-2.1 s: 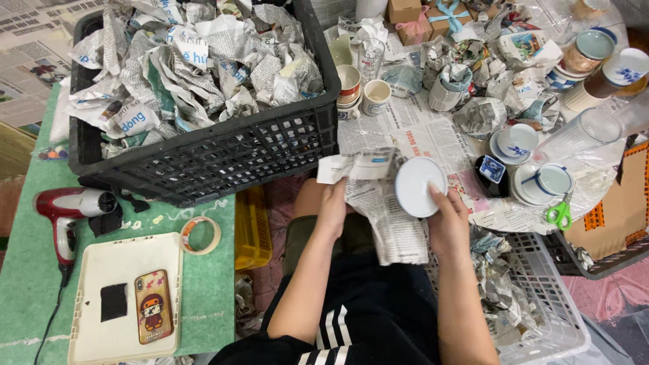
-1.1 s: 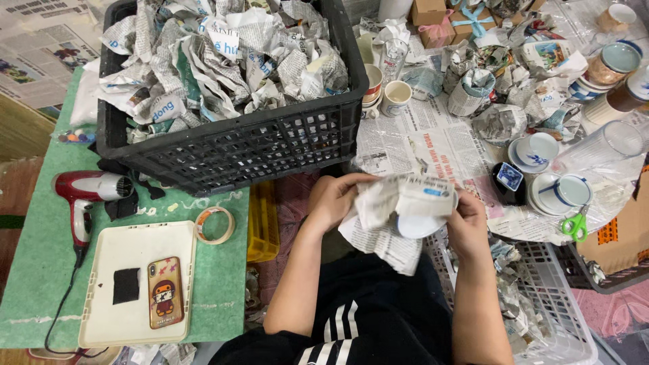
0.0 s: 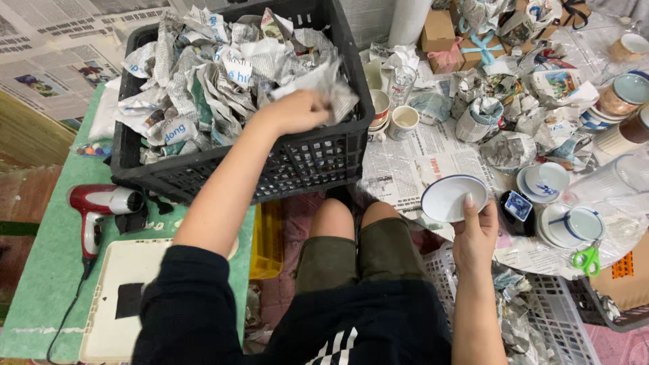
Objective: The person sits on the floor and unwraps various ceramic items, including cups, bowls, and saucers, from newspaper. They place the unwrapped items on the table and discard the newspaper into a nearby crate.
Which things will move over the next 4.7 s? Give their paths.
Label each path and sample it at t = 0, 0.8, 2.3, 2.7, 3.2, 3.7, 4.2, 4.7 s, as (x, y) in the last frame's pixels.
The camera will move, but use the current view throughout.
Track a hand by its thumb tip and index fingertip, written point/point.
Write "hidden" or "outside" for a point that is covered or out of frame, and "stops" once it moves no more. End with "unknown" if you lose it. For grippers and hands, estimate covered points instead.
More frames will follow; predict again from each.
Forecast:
white saucer with blue rim: (453, 199) (442, 189) (427, 151) (428, 150) (428, 149) (430, 151) (435, 121) (433, 107)
newspaper sheet with small blue patch: (322, 89) (329, 101) (316, 93) stops
newspaper wrapper with blue headline: (430, 105) (430, 105) (427, 97) (431, 90) (430, 90) (447, 66) (485, 134) (477, 180)
left hand: (324, 110)/(316, 118) (346, 133)/(331, 125) (422, 171)/(422, 165) (424, 172)/(424, 168) (424, 175)/(425, 169) (424, 170)/(425, 165) (442, 136)/(441, 129) (442, 128)/(438, 117)
right hand: (470, 202)/(470, 200) (457, 195)/(458, 204) (420, 125)/(424, 81) (419, 116)/(420, 78) (416, 126)/(416, 84) (428, 89)/(437, 65) (489, 145)/(513, 129) (484, 189)/(502, 179)

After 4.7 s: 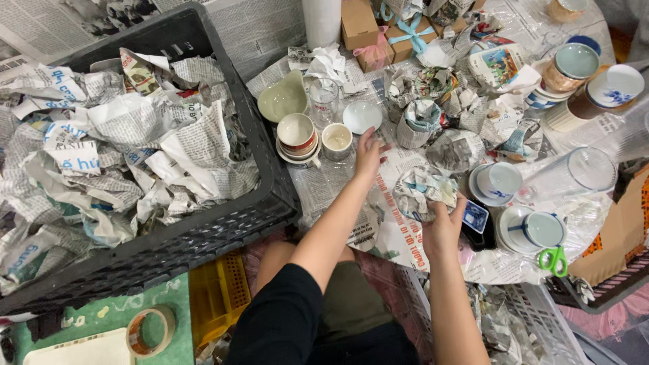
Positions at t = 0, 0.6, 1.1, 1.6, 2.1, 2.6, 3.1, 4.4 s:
small white saucer: hidden hidden hidden (369, 297) (359, 287) (348, 291) (333, 294) (345, 212)
newspaper wrapper with blue headline: (424, 194) (390, 239) (377, 299) (338, 308) (334, 295) (326, 297) (325, 298) (433, 262)
left hand: (379, 137)/(373, 123) (389, 253)/(368, 207) (362, 291)/(346, 253) (308, 277)/(328, 258) (305, 280)/(322, 259) (332, 298)/(322, 270) (312, 301)/(268, 283) (331, 207)/(326, 210)
right hand: (433, 202)/(450, 187) (404, 240)/(411, 224) (416, 272)/(384, 258) (418, 294)/(387, 271) (402, 280)/(389, 263) (361, 289)/(373, 259) (369, 282)/(370, 270) (484, 271)/(476, 271)

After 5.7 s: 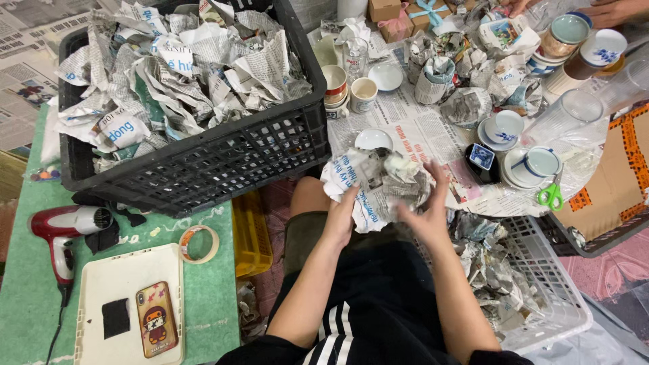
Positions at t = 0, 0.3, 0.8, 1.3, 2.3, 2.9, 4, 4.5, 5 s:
newspaper wrapper with blue headline: (377, 187) (375, 187) (383, 187) (370, 186) (359, 184) (356, 197) (367, 168) (359, 201) (324, 123)
left hand: (355, 187)/(358, 177) (354, 189)/(358, 179) (363, 196)/(370, 186) (359, 193)/(370, 185) (344, 193)/(351, 183) (331, 188)/(331, 180) (340, 192)/(331, 176) (340, 196)/(340, 190) (255, 116)/(258, 102)
right hand: (399, 205)/(434, 164) (400, 203)/(430, 169) (393, 200)/(418, 172) (391, 213)/(393, 203) (395, 195)/(389, 187) (389, 191)/(384, 187) (375, 187)/(375, 177) (381, 192)/(372, 182) (375, 138)/(356, 94)

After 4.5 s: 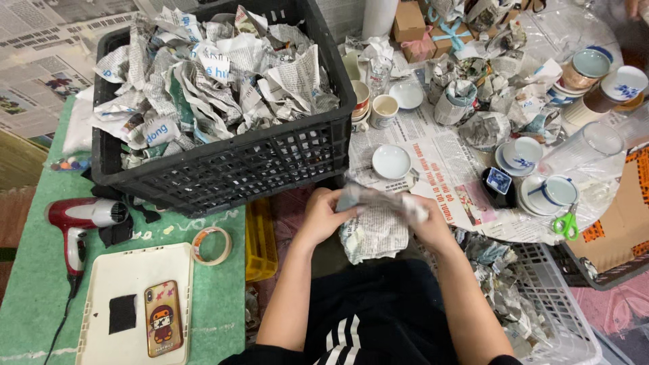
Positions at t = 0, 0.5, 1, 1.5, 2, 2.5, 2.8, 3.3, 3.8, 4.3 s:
small white saucer: (390, 161) (390, 161) (390, 161) (390, 161) (390, 161) (389, 162) (409, 146) (413, 94) (410, 92) (407, 91)
newspaper wrapper with blue headline: (377, 218) (354, 140) (301, 57) (302, 74) (302, 93) (299, 90) (301, 77) stops
left hand: (358, 211)/(359, 205) (287, 128)/(291, 114) (288, 81)/(288, 67) (305, 83)/(308, 80) (303, 119)/(305, 87) (305, 98)/(290, 87) (364, 100)/(363, 82) (402, 148)/(394, 126) (397, 142)/(385, 116) (395, 144)/(384, 117)
right hand: (399, 211)/(391, 200) (402, 158)/(388, 114) (307, 77)/(288, 72) (283, 103)/(287, 97) (403, 146)/(419, 130) (404, 168)/(406, 163) (422, 156)/(421, 154) (419, 97)/(421, 96) (416, 92)/(422, 90) (417, 92)/(427, 83)

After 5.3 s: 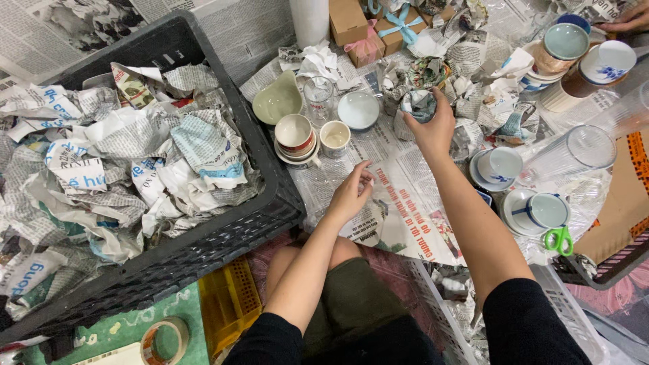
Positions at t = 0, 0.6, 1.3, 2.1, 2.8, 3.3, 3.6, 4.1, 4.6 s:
white cup with floral print: hidden hidden hidden hidden hidden (367, 283) (362, 287) (351, 286) (358, 307)
newspaper wrapper with teal panel: (419, 105) (459, 122) (375, 270) (366, 280) (371, 277) (340, 274) (322, 280) (308, 291) (264, 299)
left hand: (371, 185)/(370, 161) (377, 192)/(378, 173) (375, 277)/(356, 237) (353, 287)/(334, 252) (356, 300)/(349, 290) (355, 283)/(351, 257) (356, 286)/(361, 263) (325, 275)/(333, 252) (250, 284)/(268, 264)
right hand: (403, 111)/(436, 83) (436, 135)/(480, 103) (374, 289)/(385, 249) (365, 303)/(387, 268) (393, 279)/(395, 248) (391, 264)/(378, 252) (382, 262)/(374, 256) (347, 299)/(363, 264) (370, 306)/(355, 248)

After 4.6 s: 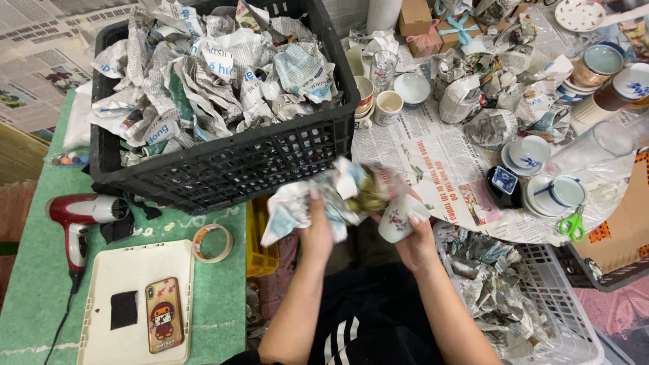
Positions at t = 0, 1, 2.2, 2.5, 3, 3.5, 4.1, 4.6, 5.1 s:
white cup with floral print: (402, 218) (413, 210) (419, 181) (377, 153) (359, 132) stops
newspaper wrapper with teal panel: (322, 203) (314, 97) (291, 57) stops
newspaper-wrapped cylindrical item: (459, 99) (459, 99) (459, 99) (459, 99) (459, 99) (459, 99) (463, 101) (436, 145) (410, 181)
left hand: (313, 190)/(326, 183) (325, 102)/(317, 95) (340, 76)/(345, 60) (384, 152)/(386, 138) (377, 163)/(361, 143) (388, 170)/(377, 149) (441, 163)/(440, 150) (434, 173)/(410, 136) (386, 168)/(414, 168)
right hand: (412, 217)/(402, 182) (426, 202)/(414, 179) (408, 189)/(428, 168) (369, 162)/(383, 136) (354, 138)/(367, 116) (395, 150)/(410, 127) (450, 109)/(468, 98) (435, 161)/(447, 158) (420, 214)/(429, 205)

